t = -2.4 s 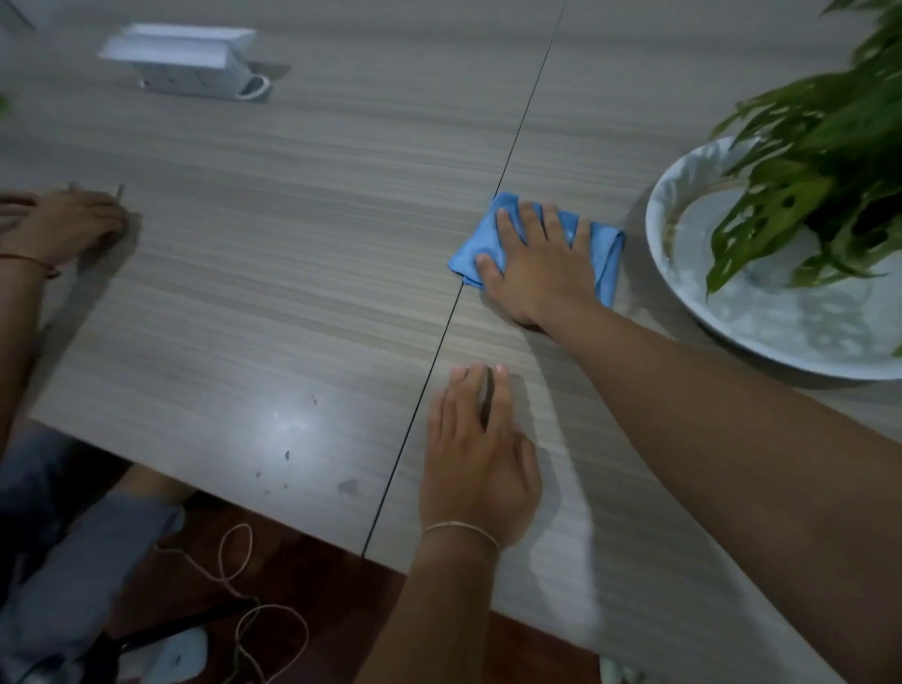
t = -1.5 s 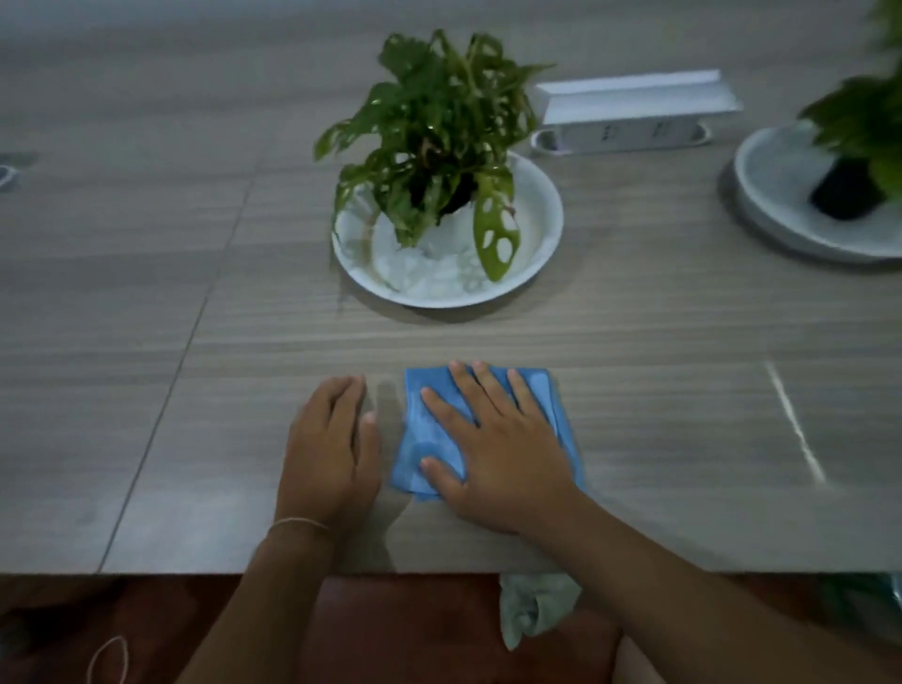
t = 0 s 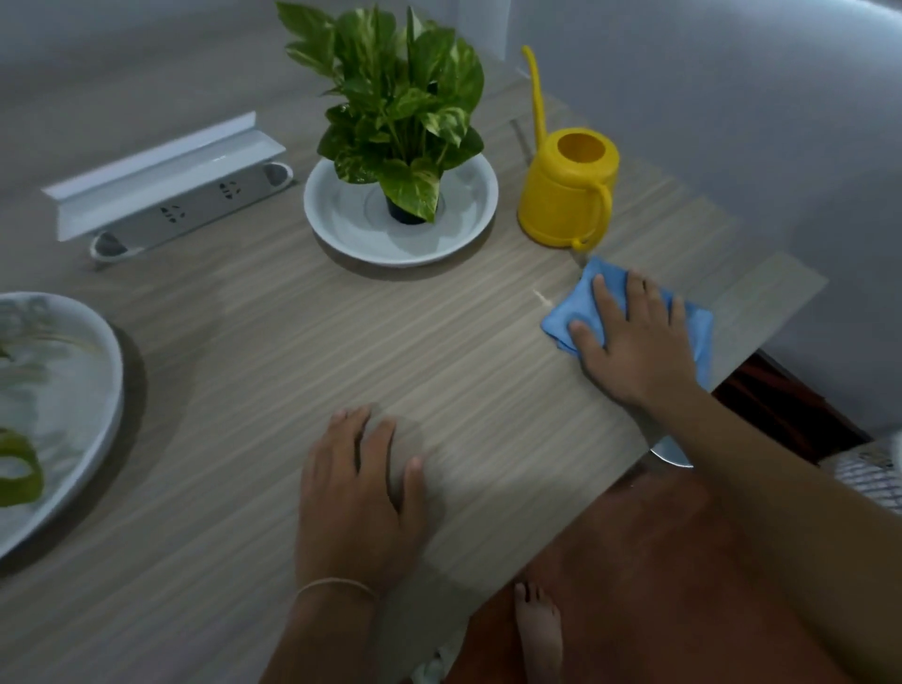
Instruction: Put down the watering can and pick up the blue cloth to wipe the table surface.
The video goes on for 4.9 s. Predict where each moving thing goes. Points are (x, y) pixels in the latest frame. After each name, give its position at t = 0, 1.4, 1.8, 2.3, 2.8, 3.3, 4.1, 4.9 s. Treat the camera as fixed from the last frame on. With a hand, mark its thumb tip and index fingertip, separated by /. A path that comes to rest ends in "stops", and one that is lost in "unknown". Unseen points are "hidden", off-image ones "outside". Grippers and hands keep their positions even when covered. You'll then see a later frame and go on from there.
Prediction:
blue cloth: (630, 324) (499, 322) (447, 482) (320, 391) (242, 268) (257, 399) outside outside
left hand: (409, 461)/(384, 429) (399, 462)/(385, 432) (290, 463)/(311, 448) (200, 546)/(172, 498) (208, 539)/(174, 495) (197, 551)/(169, 510) outside outside
right hand: (580, 321)/(603, 281) (446, 328)/(463, 279) (381, 519)/(389, 438) (256, 424)/(266, 353) (181, 296)/(194, 245) (192, 440)/(206, 370) outside outside

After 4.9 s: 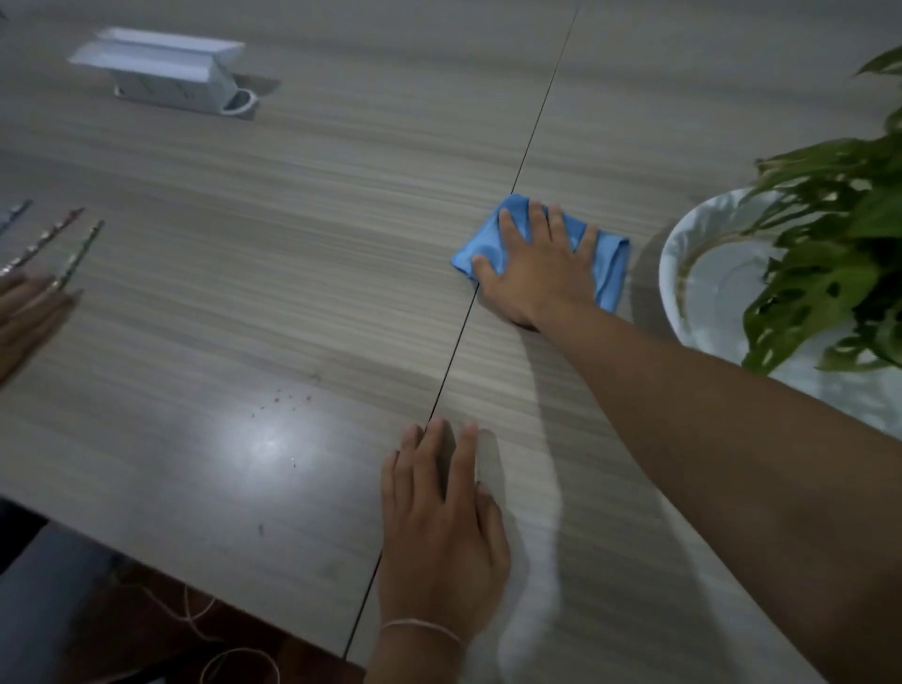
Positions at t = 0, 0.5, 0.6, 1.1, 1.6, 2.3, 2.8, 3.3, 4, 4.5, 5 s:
blue cloth: (544, 258) (530, 360) (550, 422) (774, 656) outside outside outside outside outside outside outside
left hand: (477, 492)/(466, 426) (474, 475)/(449, 420) (479, 476)/(455, 426) (631, 526)/(602, 481) outside outside outside outside outside outside outside
right hand: (481, 255)/(510, 209) (459, 382)/(472, 314) (469, 446)/(477, 367) outside/(687, 566) outside outside outside outside outside outside outside

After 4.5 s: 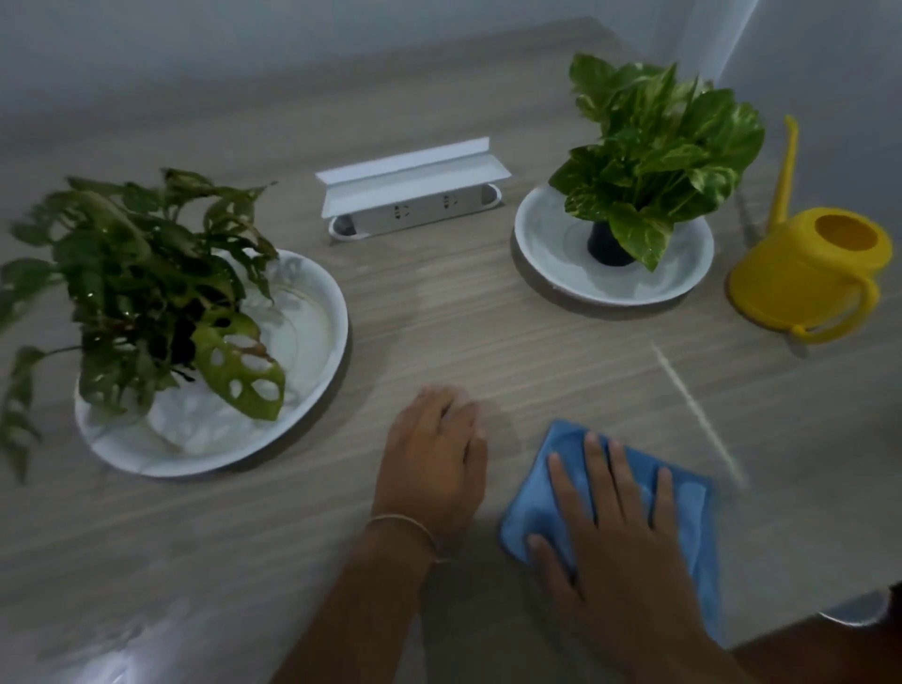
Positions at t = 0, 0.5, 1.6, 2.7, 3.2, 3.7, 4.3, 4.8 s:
blue cloth: (616, 525) (497, 397) (452, 468) (12, 425) outside (91, 670) (624, 469) outside
left hand: (475, 433)/(470, 410) (377, 483)/(366, 440) (338, 500)/(353, 478) outside outside outside (492, 473)/(494, 440) (623, 431)/(619, 399)
right hand: (538, 539)/(562, 460) (434, 419)/(452, 356) (383, 498)/(401, 423) outside outside outside (562, 484)/(574, 417) (843, 410)/(866, 374)

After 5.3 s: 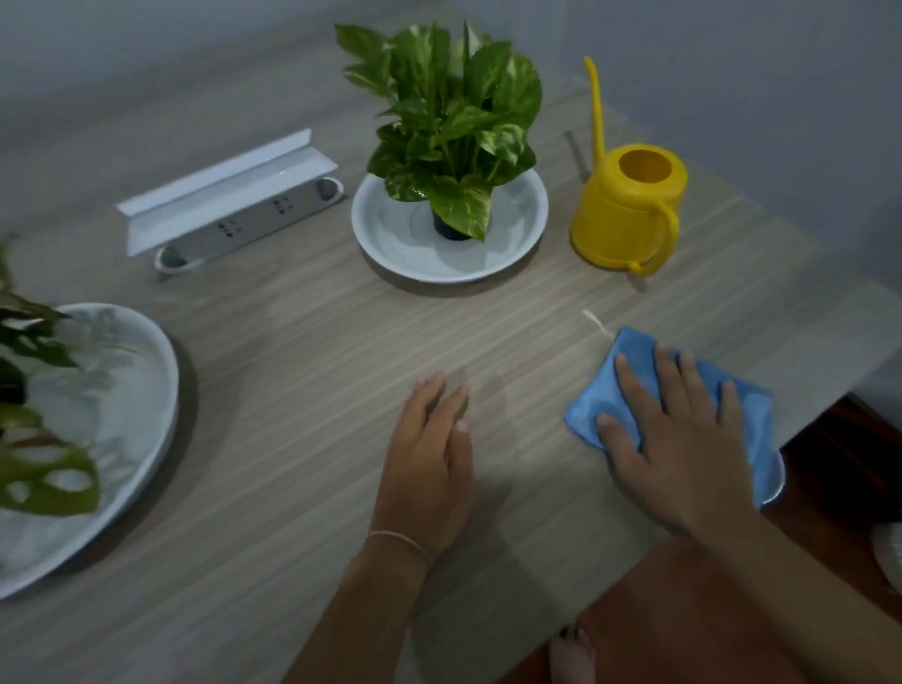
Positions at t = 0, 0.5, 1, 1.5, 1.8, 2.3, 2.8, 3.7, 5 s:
blue cloth: (675, 415) (400, 413) (303, 265) (309, 328) (308, 489) outside outside outside (724, 356)
left hand: (456, 419)/(459, 391) (273, 488)/(267, 443) (275, 485)/(263, 430) (270, 485)/(257, 429) (179, 581)/(146, 527) outside outside outside (528, 406)/(505, 367)
right hand: (610, 418)/(627, 362) (340, 450)/(341, 389) (250, 291)/(250, 247) (257, 360)/(254, 309) (247, 545)/(246, 465) outside outside outside (664, 363)/(684, 308)

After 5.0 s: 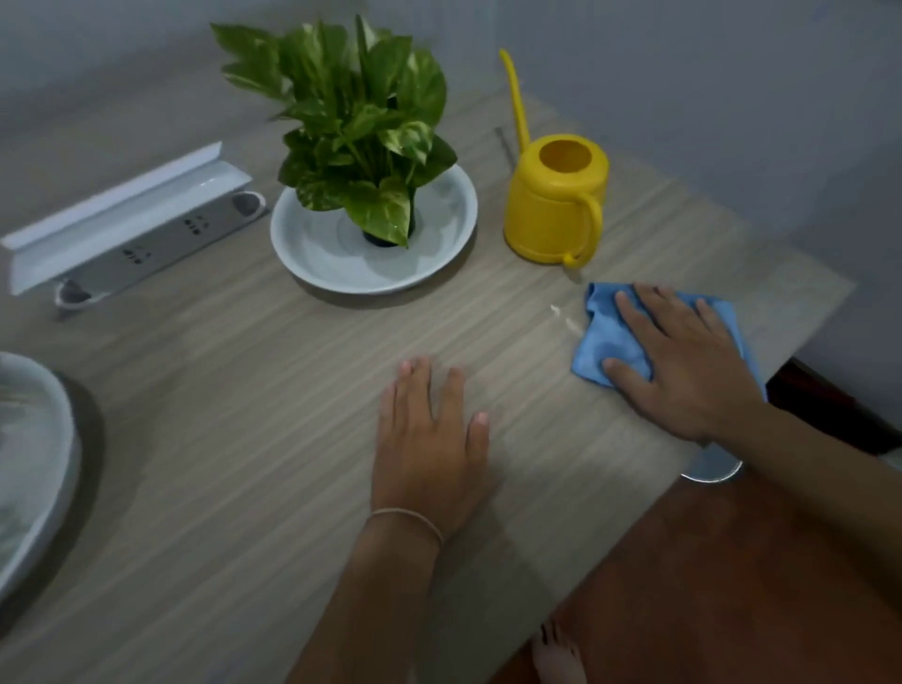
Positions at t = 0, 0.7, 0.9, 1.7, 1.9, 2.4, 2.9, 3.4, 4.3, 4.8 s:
blue cloth: (667, 343) (608, 414) (475, 496) (259, 325) (249, 316) (356, 377) (493, 328) (379, 562) outside outside
left hand: (474, 415)/(449, 376) (378, 427)/(370, 400) (270, 446)/(267, 419) (231, 508)/(215, 468) (231, 504)/(215, 464) (228, 510)/(217, 469) (227, 510)/(216, 468) (154, 638)/(171, 570) outside outside
right hand: (609, 355)/(625, 297) (540, 444)/(565, 370) (405, 554)/(421, 446) (196, 369)/(202, 300) (192, 359)/(193, 291) (297, 420)/(309, 347) (432, 333)/(470, 282) (300, 605)/(350, 497) outside outside

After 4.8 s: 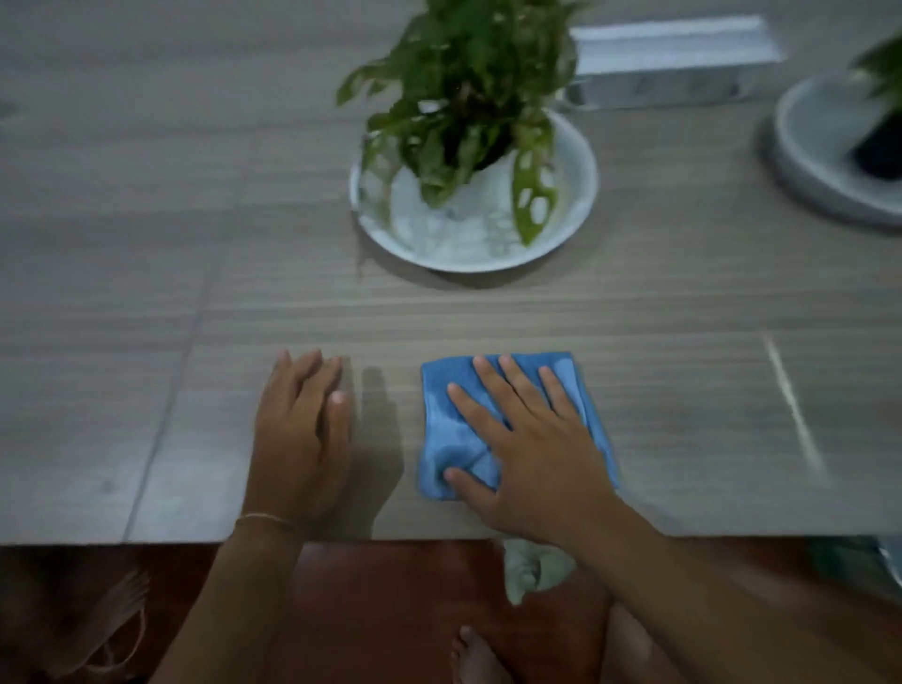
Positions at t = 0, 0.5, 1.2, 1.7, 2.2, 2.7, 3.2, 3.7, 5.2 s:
blue cloth: (512, 426) outside outside (891, 401) (422, 391) (258, 234) (260, 279) (305, 384) (407, 351)
left hand: (333, 391)/(333, 367) outside/(876, 344) outside (592, 369)/(587, 329) (262, 374)/(257, 341) (208, 364)/(194, 339) (201, 359)/(189, 331) (197, 363)/(198, 342) (702, 385)/(648, 330)
right hand: (451, 470)/(457, 385) outside outside (790, 387)/(845, 350) (369, 425)/(403, 352) (224, 262)/(254, 208) (233, 320)/(253, 258) (262, 438)/(280, 359) (811, 406)/(826, 335)

